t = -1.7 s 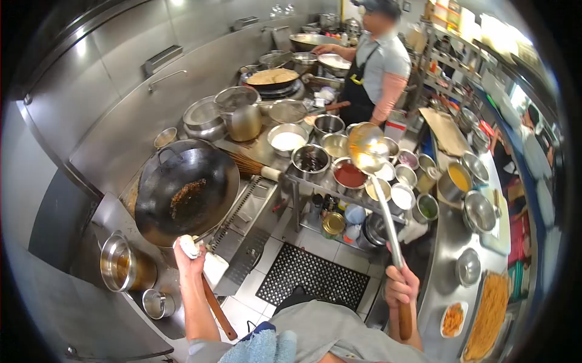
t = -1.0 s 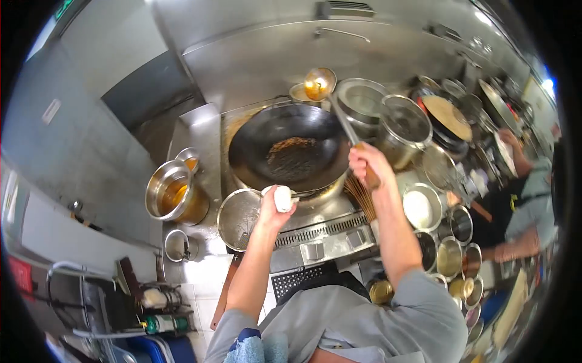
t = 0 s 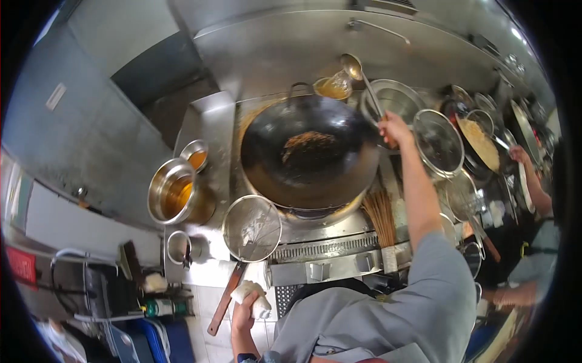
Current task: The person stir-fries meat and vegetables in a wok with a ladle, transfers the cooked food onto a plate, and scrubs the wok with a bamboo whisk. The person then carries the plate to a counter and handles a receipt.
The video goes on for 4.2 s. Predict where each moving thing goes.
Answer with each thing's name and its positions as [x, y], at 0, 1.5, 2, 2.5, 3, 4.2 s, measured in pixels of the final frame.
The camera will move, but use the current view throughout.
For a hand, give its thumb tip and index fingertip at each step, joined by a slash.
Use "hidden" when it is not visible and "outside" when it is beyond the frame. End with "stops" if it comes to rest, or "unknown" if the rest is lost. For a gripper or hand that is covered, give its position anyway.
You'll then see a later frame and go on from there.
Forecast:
steel ladle with wooden handle: [369, 93] [405, 121] [414, 131] [363, 203] [275, 210] [288, 220]
white cloth: [252, 299] [323, 227] [321, 225] [308, 246] [222, 244] [247, 247]
left hand: [253, 293]/[252, 284] [331, 232]/[318, 219] [329, 234]/[317, 219] [305, 237]/[326, 224] [233, 237]/[237, 232] [246, 236]/[266, 236]
right hand: [378, 122]/[378, 116] [397, 153]/[400, 144] [440, 142]/[437, 142] [389, 233]/[383, 231] unknown

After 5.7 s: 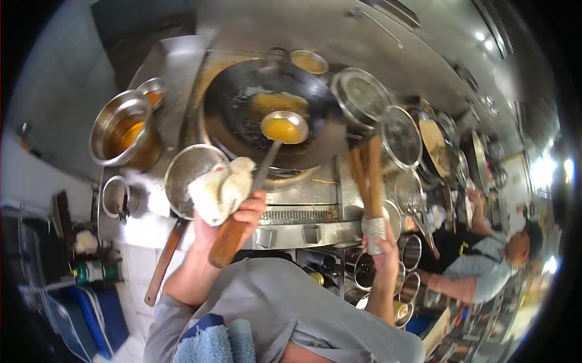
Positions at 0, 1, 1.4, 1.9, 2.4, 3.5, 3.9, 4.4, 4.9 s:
steel ladle with wooden handle: [264, 171] [230, 181] [231, 177] [246, 166] [258, 164] [272, 155] [279, 163] [211, 138] [214, 153]
white cloth: [221, 190] [217, 193] [236, 201] [229, 193] [249, 199] [252, 190] [243, 186] [177, 182] [188, 198]
bamboo whisk: [369, 191] [273, 111] [287, 117] [278, 108] [284, 108] [290, 121] [288, 106] [344, 58] [330, 125]
left hand: [216, 173]/[250, 180] [210, 178]/[220, 187] [234, 183]/[246, 188] [225, 182]/[238, 185] [252, 183]/[259, 188] [252, 179]/[262, 181] [239, 178]/[254, 178] [162, 186]/[171, 177] [174, 213]/[182, 200]
right hand: [376, 239]/[379, 214] [302, 131]/[294, 109] [316, 133]/[310, 111] [308, 130]/[301, 112] [312, 136]/[305, 126] [318, 138]/[315, 132] [307, 134]/[308, 128] [350, 102]/[363, 79] [357, 160]/[351, 134]

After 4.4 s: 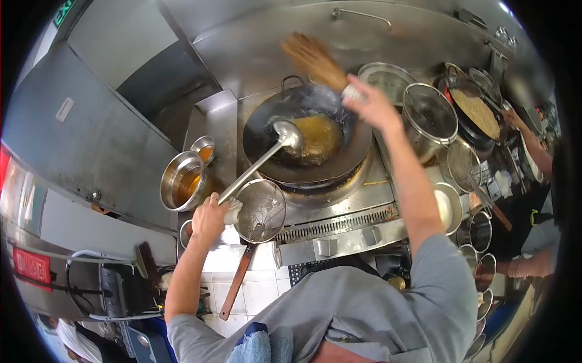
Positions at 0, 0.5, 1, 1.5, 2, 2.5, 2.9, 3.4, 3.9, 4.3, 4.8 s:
steel ladle with wooden handle: [250, 172] [260, 184] [255, 176] [255, 177] [260, 176] [265, 191] [287, 184] [276, 183] [173, 189] [174, 195] [178, 192]
white cloth: [231, 211] [244, 223] [256, 234] [261, 232] [269, 235] [266, 247] [279, 219] [283, 234] [189, 236] [187, 233] [197, 232]
bamboo whisk: [323, 68] [341, 130] [360, 97] [344, 70] [311, 127] [348, 83] [305, 151] [343, 79] [304, 152] [304, 151] [337, 134]
left hand: [220, 217]/[226, 209] [237, 238]/[242, 226] [259, 235]/[252, 224] [266, 237]/[255, 224] [277, 237]/[269, 229] [276, 246]/[273, 235] [268, 210]/[283, 212] [291, 239]/[284, 223] [195, 242]/[184, 233] [193, 238]/[183, 230] [197, 232]/[192, 212]
right hand: [346, 102]/[350, 76] [374, 152]/[364, 130] [395, 131]/[386, 101] [379, 122]/[374, 84] [356, 146]/[344, 120] [380, 110]/[373, 83] [334, 153]/[321, 143] [373, 113]/[369, 87] [333, 156]/[325, 147] [331, 156]/[321, 142] [361, 138]/[354, 128]

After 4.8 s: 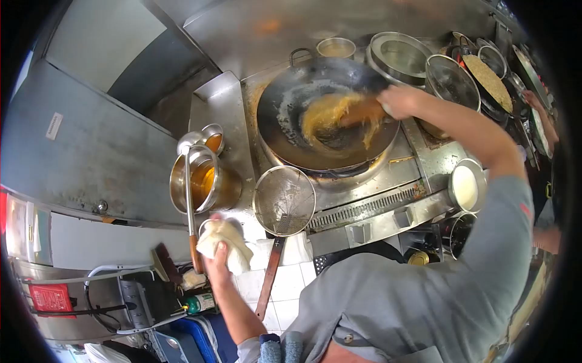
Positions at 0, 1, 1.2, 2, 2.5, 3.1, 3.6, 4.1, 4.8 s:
white cloth: [226, 244] [351, 174] [351, 172] [344, 174] [341, 238] [326, 241] [339, 269] stops
bamboo whisk: [364, 111] [335, 146] [380, 111] [314, 122] [432, 171] [418, 184] stops
left hand: [226, 244]/[214, 219] [344, 160]/[352, 161] [345, 159]/[351, 159] [336, 162]/[342, 162] [349, 234]/[345, 222] [335, 236]/[312, 227] [417, 268]/[418, 243] [433, 326]/[470, 276] [402, 354]/[422, 350]
right hand: [393, 115]/[382, 104] [376, 150]/[356, 135] [415, 115]/[400, 104] [338, 140]/[329, 121] [432, 209]/[440, 189] [538, 237]/[537, 237] [527, 129]/[508, 105] [507, 113]/[479, 95] [498, 90]/[452, 77]

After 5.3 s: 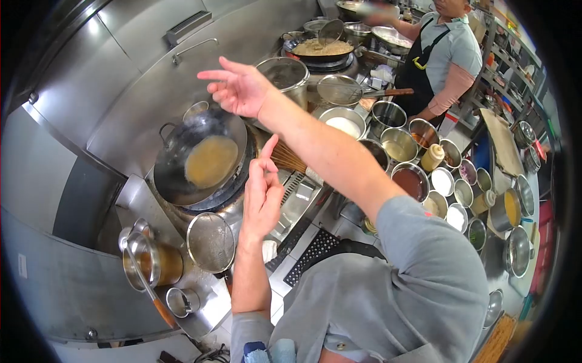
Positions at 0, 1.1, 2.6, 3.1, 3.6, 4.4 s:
left hand: [278, 190]/[274, 174] [290, 203]/[283, 195] [305, 216]/[301, 195] [334, 218]/[330, 202] [314, 205]/[312, 200] [244, 197]/[231, 179]
right hand: [223, 57]/[200, 77] [234, 87]/[211, 97] [260, 140]/[247, 141] [289, 138]/[276, 139] [295, 181]/[287, 183] [312, 179]/[308, 156]

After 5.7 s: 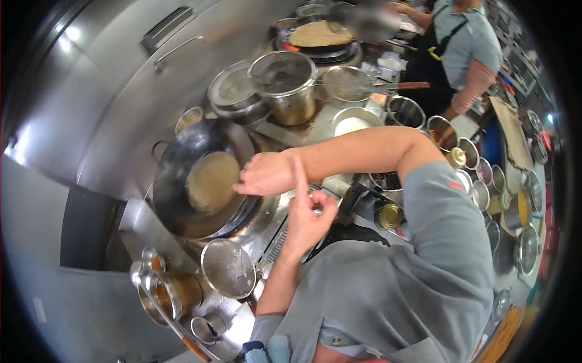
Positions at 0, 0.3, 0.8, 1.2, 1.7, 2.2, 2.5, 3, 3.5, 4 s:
bamboo whisk: hidden [313, 168] [313, 168] [313, 168] [313, 168] [313, 168] [313, 168] [313, 168] [313, 168] [297, 175]
left hand: [325, 201]/[291, 161] [333, 223]/[332, 164] [377, 248]/[402, 184] [372, 243]/[395, 179] [359, 226]/[371, 201] [358, 216]/[385, 196] [369, 224]/[403, 211] [356, 241]/[374, 214] [305, 210]/[262, 176] [272, 260]/[269, 250]
right hand: [256, 190]/[243, 183] [264, 194]/[259, 187] [260, 214]/[255, 209] [261, 217]/[251, 212] [242, 202]/[230, 197] [79, 119]/[59, 50] unknown

